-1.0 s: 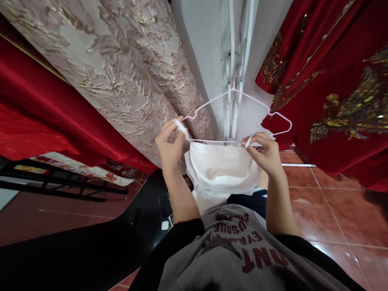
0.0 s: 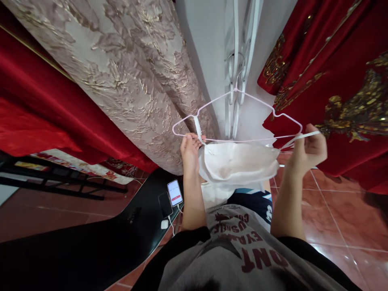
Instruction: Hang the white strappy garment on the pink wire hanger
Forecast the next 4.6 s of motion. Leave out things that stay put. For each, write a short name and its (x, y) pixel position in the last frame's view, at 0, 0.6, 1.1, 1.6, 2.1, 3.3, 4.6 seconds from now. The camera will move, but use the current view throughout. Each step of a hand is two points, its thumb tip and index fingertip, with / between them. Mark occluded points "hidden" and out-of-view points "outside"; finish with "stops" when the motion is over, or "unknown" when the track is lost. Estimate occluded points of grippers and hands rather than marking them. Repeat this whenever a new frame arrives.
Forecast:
white strappy garment: (234, 167) (228, 170) (228, 172) (220, 170) (227, 169) (224, 171) (230, 168)
left hand: (189, 130)/(194, 139) (191, 130)/(195, 140) (202, 140)/(206, 146) (172, 136)/(169, 130) (196, 135)/(199, 139) (193, 140)/(194, 136) (201, 130)/(201, 133)
right hand: (295, 134)/(304, 129) (268, 130)/(266, 122) (237, 143)/(231, 141) (234, 147)/(229, 142) (268, 132)/(267, 127) (257, 137)/(248, 135) (261, 136)/(255, 133)

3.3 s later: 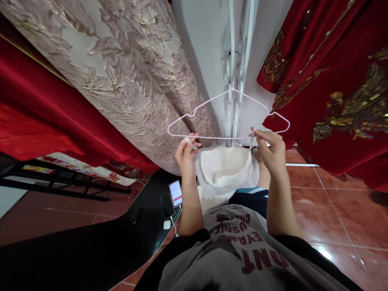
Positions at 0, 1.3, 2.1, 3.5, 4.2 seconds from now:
left hand: (192, 141)/(193, 137) (201, 131)/(201, 133) (196, 130)/(198, 135) (184, 135)/(188, 133) (190, 132)/(194, 139)
right hand: (257, 136)/(248, 134) (261, 135)/(255, 132) (266, 134)/(261, 127) (237, 146)/(230, 141) (259, 126)/(258, 120)

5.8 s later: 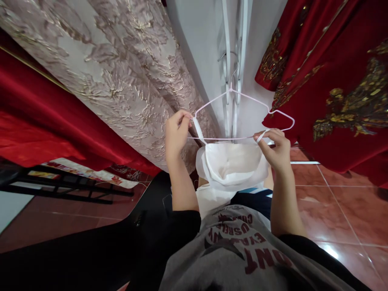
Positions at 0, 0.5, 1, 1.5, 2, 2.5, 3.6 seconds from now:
left hand: (190, 116)/(194, 120) (199, 131)/(201, 135) (195, 132)/(198, 137) (206, 138)/(205, 137) (153, 136)/(164, 127) (191, 135)/(196, 140) (189, 133)/(193, 141)
right hand: (254, 137)/(254, 140) (267, 133)/(269, 129) (264, 120)/(267, 115) (234, 144)/(230, 139) (242, 141)/(236, 142) (259, 135)/(262, 124) (291, 111)/(302, 101)

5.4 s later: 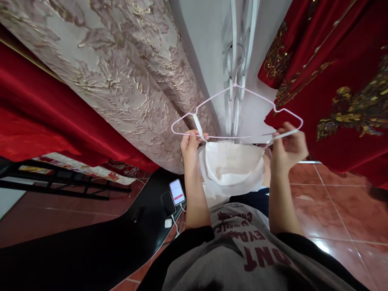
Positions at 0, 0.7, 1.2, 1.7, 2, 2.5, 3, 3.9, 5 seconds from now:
white strappy garment: (232, 168) (229, 169) (228, 169) (222, 167) (228, 166) (226, 165) (234, 162) (219, 166) (234, 164)
left hand: (195, 129)/(198, 134) (201, 133)/(195, 133) (206, 145)/(209, 142) (174, 131)/(171, 126) (192, 130)/(196, 136) (192, 129)/(194, 136) (191, 128)/(193, 136) (171, 138)/(166, 132) (198, 130)/(199, 135)

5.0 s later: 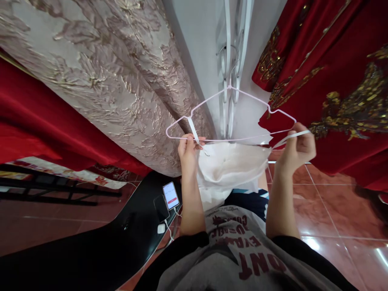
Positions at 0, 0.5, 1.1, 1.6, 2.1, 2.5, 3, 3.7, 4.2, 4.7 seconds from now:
white strappy garment: (229, 168) (228, 169) (222, 170) (222, 173) (221, 169) (222, 169) (227, 167) (215, 173) (223, 173) (224, 170)
left hand: (192, 134)/(193, 138) (189, 132)/(190, 139) (201, 145)/(200, 140) (159, 141)/(165, 130) (189, 137)/(194, 142) (187, 136)/(192, 142) (187, 137)/(192, 143) (158, 143)/(156, 137) (181, 116)/(185, 124) (191, 133)/(192, 138)
right hand: (287, 132)/(290, 126) (265, 118)/(270, 117) (231, 145)/(226, 140) (236, 144)/(230, 141) (238, 144)/(234, 136) (262, 130)/(261, 128) (287, 125)/(302, 112) (248, 134)/(240, 137) (248, 136)/(241, 136) (266, 135)/(269, 128)

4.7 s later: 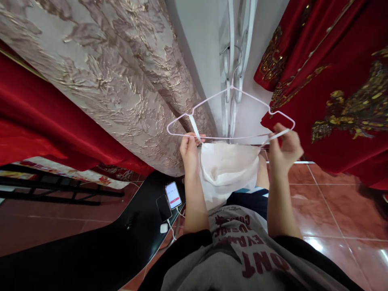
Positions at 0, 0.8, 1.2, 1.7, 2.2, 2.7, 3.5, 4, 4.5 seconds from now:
white strappy garment: (228, 169) (226, 170) (226, 172) (218, 171) (223, 168) (222, 168) (220, 170) (219, 172) (226, 170)
left hand: (194, 132)/(196, 137) (197, 136)/(199, 139) (205, 148)/(208, 144) (174, 134)/(172, 129) (185, 132)/(189, 138) (183, 131)/(186, 140) (184, 134)/(188, 140) (172, 132)/(169, 126) (189, 120)/(185, 120)
right hand: (270, 133)/(272, 126) (240, 144)/(234, 141) (237, 143)/(233, 143) (237, 145)/(234, 146) (253, 138)/(254, 128) (263, 122)/(262, 113) (238, 143)/(237, 139) (243, 145)/(240, 141) (243, 146)/(241, 141)

